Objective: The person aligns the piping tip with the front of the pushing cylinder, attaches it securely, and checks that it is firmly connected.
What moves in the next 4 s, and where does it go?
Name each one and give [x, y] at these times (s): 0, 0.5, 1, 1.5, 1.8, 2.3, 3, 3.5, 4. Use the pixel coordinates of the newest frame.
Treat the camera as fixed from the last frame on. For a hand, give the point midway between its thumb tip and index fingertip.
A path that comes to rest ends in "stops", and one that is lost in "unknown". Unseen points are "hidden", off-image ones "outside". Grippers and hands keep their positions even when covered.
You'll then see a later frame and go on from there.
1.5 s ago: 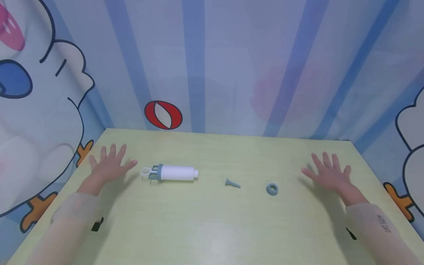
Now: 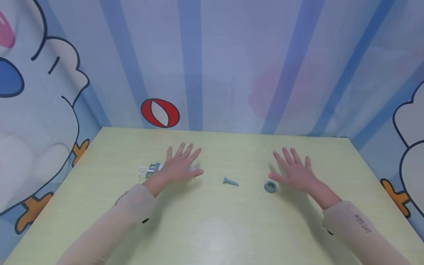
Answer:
slender teal piping tip: [230, 182] [230, 182] [230, 182] [230, 182] [230, 181] [231, 176] [231, 173] [235, 171] [240, 173]
teal coupler ring: [270, 187] [270, 187] [270, 187] [270, 187] [270, 187] [270, 187] [265, 177] [259, 174] [250, 174]
left hand: [202, 157] [218, 166] [223, 173] [223, 177] [223, 178] [224, 173] [224, 171] [228, 170] [231, 172]

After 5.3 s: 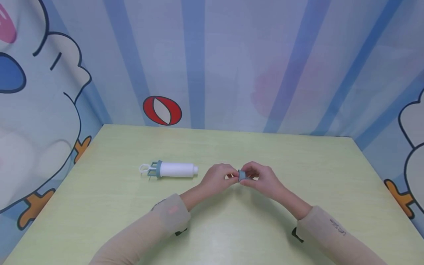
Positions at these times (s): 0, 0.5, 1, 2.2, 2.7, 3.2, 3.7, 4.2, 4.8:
white icing syringe cylinder: [173, 169] [173, 169] [173, 169] [173, 169] [173, 170] [173, 171] [182, 171] [194, 175] [202, 178]
teal coupler ring: [242, 176] [240, 177] [240, 177] [242, 178] [242, 177] [242, 177] [241, 177] [239, 177] [232, 177]
left hand: [238, 175] [234, 176] [230, 175] [192, 164] [189, 168] [190, 169] [197, 169] [207, 173] [216, 177]

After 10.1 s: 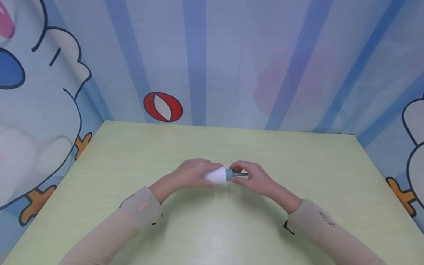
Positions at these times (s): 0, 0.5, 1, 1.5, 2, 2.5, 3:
white icing syringe cylinder: [205, 176] [205, 176] [206, 177] [206, 177] [207, 177] [205, 178] [198, 169]
slender teal piping tip: [238, 174] [238, 174] [238, 175] [238, 175] [239, 175] [237, 177] [227, 169]
teal coupler ring: [229, 174] [229, 174] [229, 175] [230, 175] [230, 175] [229, 177] [220, 169]
left hand: [218, 174] [218, 173] [218, 174] [218, 174] [220, 174] [218, 176] [212, 168]
right hand: [228, 171] [228, 168] [227, 172] [228, 173] [228, 173] [226, 174] [219, 167]

